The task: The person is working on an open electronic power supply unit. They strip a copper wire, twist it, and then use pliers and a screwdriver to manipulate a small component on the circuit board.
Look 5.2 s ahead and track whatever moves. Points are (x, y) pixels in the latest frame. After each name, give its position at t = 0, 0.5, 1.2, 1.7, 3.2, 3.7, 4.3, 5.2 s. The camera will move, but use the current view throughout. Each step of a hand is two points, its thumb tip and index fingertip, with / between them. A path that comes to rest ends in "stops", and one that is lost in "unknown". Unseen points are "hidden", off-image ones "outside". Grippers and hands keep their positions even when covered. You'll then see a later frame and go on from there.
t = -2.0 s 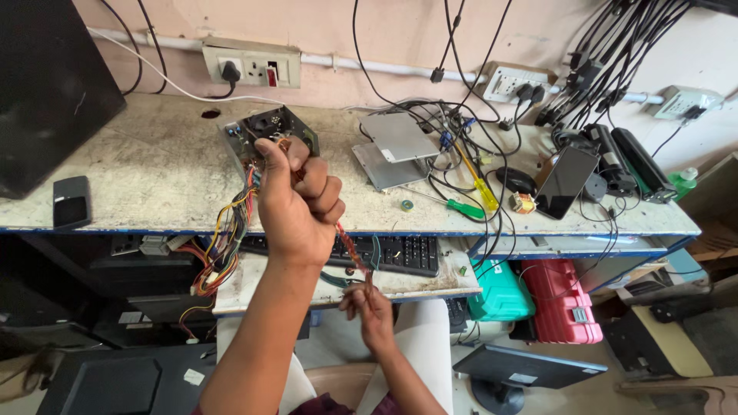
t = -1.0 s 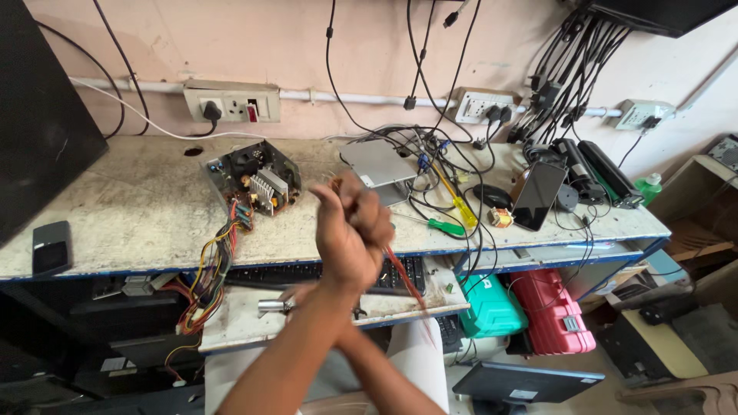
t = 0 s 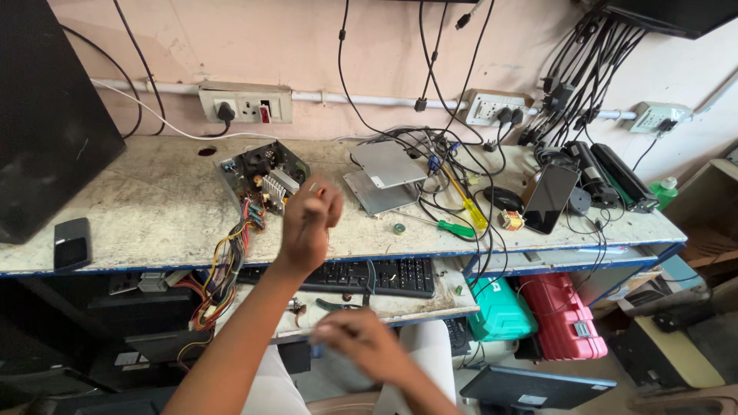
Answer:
twisted orange copper wire bundle: (303, 248) (398, 262) (404, 261) (345, 249) (345, 219) (327, 244) (367, 256) (351, 232)
left hand: (311, 199)/(325, 210) (294, 197)/(337, 219) (309, 213)/(347, 233) (254, 201)/(291, 222) (250, 209)/(287, 213) (195, 221)/(242, 223) (270, 223)/(304, 232) (289, 273)/(321, 256)
right hand: (325, 333)/(320, 343) (322, 252)/(318, 256) (348, 228)/(346, 227) (439, 223)/(434, 231) (329, 313)/(326, 323) (364, 277)/(361, 281) (351, 235)/(348, 241) (320, 272)/(310, 273)

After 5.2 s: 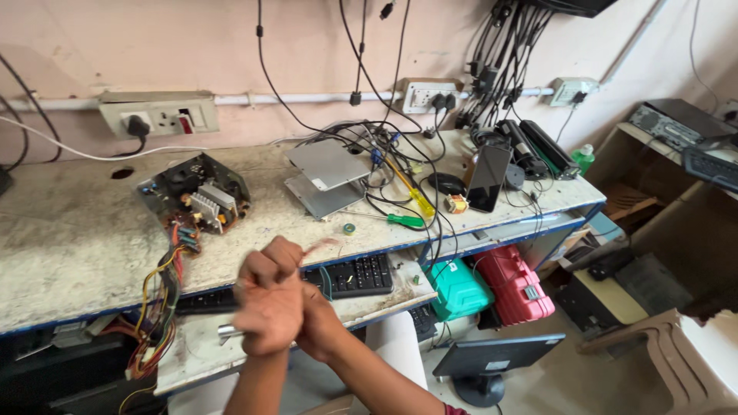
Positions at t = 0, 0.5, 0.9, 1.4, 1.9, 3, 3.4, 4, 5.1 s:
twisted orange copper wire bundle: (302, 256) (341, 317) (293, 258) (279, 247) (283, 252) (296, 301) (337, 317) (343, 318) (327, 309)
left hand: (234, 317)/(273, 287) (213, 298)/(266, 316) (233, 286)/(260, 291) (237, 284)/(251, 278) (229, 266)/(252, 270) (212, 311)/(252, 313) (217, 298)/(260, 311) (237, 294)/(276, 306) (279, 322)/(270, 295)
right hand: (282, 296)/(272, 298) (344, 276)/(342, 270) (333, 299)/(333, 298) (304, 324)/(304, 321) (295, 320)/(297, 317) (303, 368)/(303, 365) (325, 282)/(327, 298) (322, 307)/(325, 317) (340, 324)/(345, 321)

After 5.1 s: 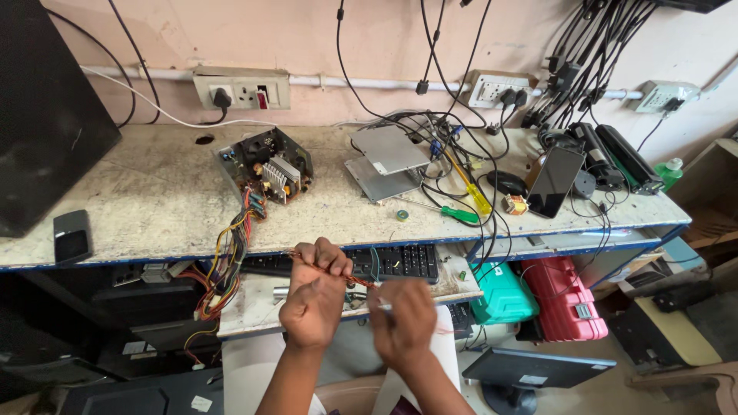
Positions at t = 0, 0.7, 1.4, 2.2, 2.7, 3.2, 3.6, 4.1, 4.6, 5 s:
twisted orange copper wire bundle: (362, 282) (366, 258) (343, 207) (348, 213) (364, 183) (370, 180) (368, 180) (367, 182) (364, 183) (359, 187)
left hand: (317, 288)/(310, 262) (360, 277)/(350, 268) (339, 222)/(336, 211) (324, 217)/(316, 215) (351, 171)/(346, 160) (347, 182)/(356, 164) (340, 187)/(352, 171) (342, 191)/(354, 174) (351, 187)/(347, 173) (351, 183)/(337, 178)
right hand: (373, 299)/(378, 298) (372, 265)/(368, 255) (345, 209)/(341, 204) (338, 210)/(347, 212) (355, 182)/(362, 182) (360, 179)/(367, 179) (363, 180)/(369, 181) (362, 185)/(367, 185) (360, 184)/(367, 183) (350, 197)/(357, 190)

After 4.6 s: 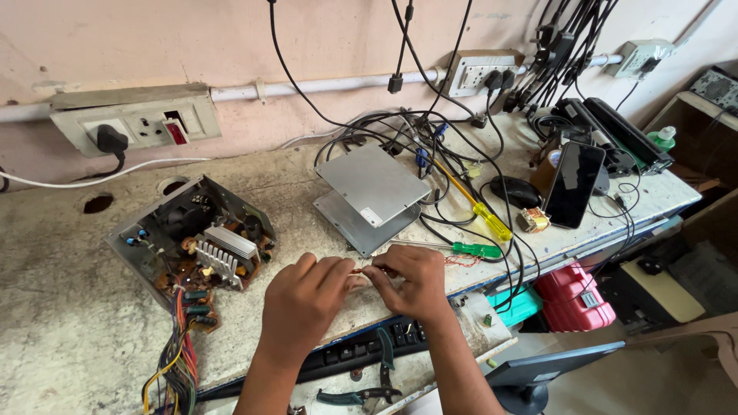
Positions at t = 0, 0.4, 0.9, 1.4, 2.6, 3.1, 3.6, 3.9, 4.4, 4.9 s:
twisted orange copper wire bundle: (375, 270) (368, 276) (380, 270) (376, 274) (369, 281) (369, 284) (368, 284) (365, 280) (379, 279) (364, 278)
left hand: (358, 282)/(349, 263) (355, 273)/(334, 272) (347, 293)/(359, 272) (338, 292)/(349, 285) (351, 281)/(339, 270) (344, 294)/(349, 270) (346, 300)/(348, 276) (348, 290)/(344, 279) (347, 292)/(356, 281) (337, 285)/(339, 275)
right hand: (367, 269)/(376, 266) (356, 290)/(366, 281) (364, 276)/(383, 273) (362, 278)/(362, 271) (362, 284)/(365, 276) (356, 291)/(360, 259) (366, 293)/(362, 274) (369, 286)/(365, 275) (384, 263)/(380, 254) (364, 284)/(359, 272)

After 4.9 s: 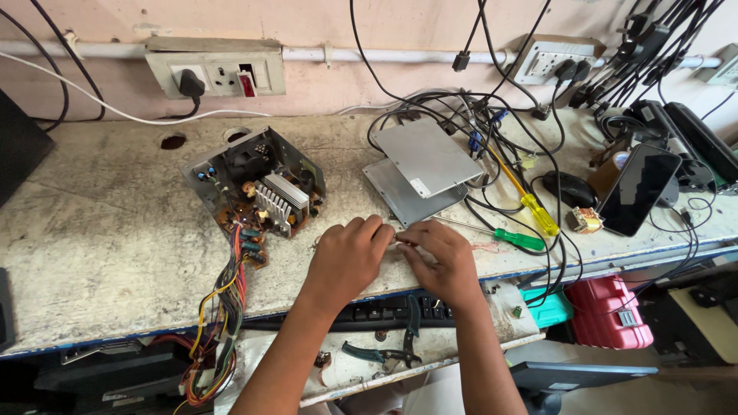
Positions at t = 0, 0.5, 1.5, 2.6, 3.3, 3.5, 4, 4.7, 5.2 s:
twisted orange copper wire bundle: (406, 242) (404, 245) (406, 240) (403, 221) (412, 226) (411, 225) (417, 246) (413, 240) (415, 236)
left hand: (378, 245)/(383, 236) (376, 250)/(384, 239) (395, 243)/(389, 239) (377, 229)/(377, 219) (384, 235)/(383, 222) (381, 236)/(386, 224) (390, 246)/(396, 235) (382, 245)/(411, 213) (381, 245)/(398, 232)
right hand: (405, 248)/(402, 235) (404, 253)/(402, 239) (406, 253)/(403, 237) (370, 343)/(355, 343) (429, 243)/(429, 245) (427, 245)/(425, 245) (427, 240)/(427, 239) (418, 257)/(420, 259) (423, 255)/(425, 255)

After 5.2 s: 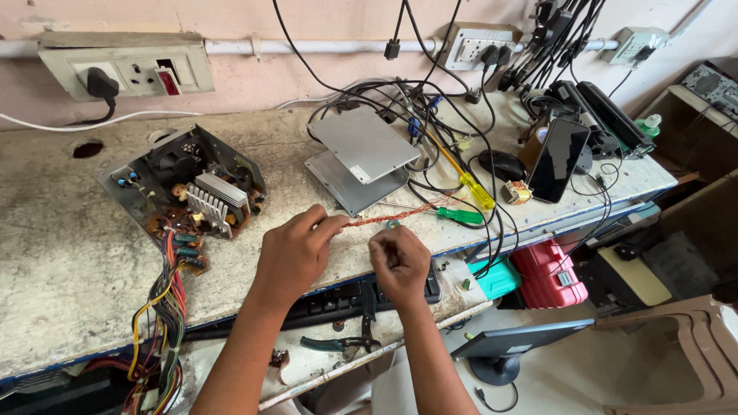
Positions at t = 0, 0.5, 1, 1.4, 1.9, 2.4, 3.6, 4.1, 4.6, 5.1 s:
twisted orange copper wire bundle: (362, 222) (366, 246) (361, 238) (363, 237) (360, 239) (362, 235) (371, 236) (371, 236) (362, 234) (365, 237)
left hand: (330, 235)/(345, 220) (341, 252)/(350, 242) (339, 243)/(345, 233) (339, 246)/(345, 235) (335, 247)/(346, 236) (339, 246)/(342, 234) (340, 246)/(353, 225) (343, 244)/(361, 226) (349, 248)/(350, 211) (337, 249)/(346, 235)
right hand: (372, 240)/(374, 240) (366, 219)/(368, 215) (372, 252)/(360, 238) (366, 248)/(360, 230) (365, 247)/(359, 237) (356, 237)/(361, 231) (360, 225)/(364, 222) (363, 230)/(362, 227) (358, 232)/(359, 223) (359, 229)/(363, 227)

